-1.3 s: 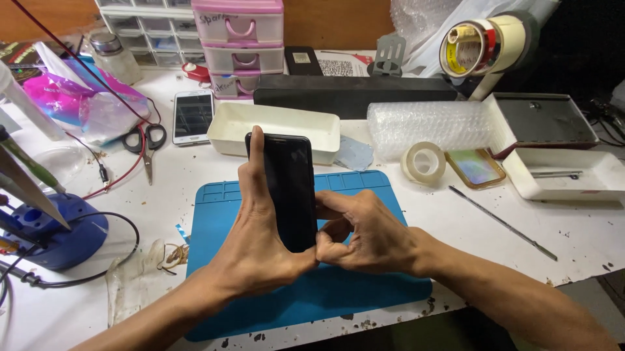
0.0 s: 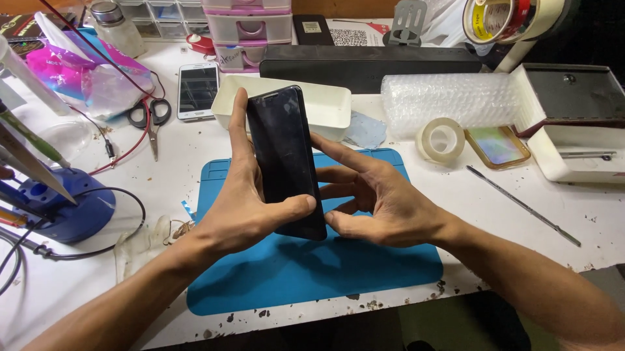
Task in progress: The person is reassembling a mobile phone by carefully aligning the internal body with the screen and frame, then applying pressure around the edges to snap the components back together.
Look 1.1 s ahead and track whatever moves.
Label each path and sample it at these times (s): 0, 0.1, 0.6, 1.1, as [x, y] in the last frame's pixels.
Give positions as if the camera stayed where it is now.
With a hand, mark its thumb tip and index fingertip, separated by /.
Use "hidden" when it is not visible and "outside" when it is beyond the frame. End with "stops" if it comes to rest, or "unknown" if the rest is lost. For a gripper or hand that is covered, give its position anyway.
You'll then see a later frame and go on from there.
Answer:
black smartphone: [286, 161] [286, 162] [303, 173] [305, 174]
left hand: [310, 198]/[241, 87] [309, 200]/[239, 86] [327, 224]/[261, 101] [328, 220]/[260, 102]
right hand: [326, 221]/[304, 134] [326, 221]/[302, 135] [329, 220]/[315, 115] [339, 208]/[315, 108]

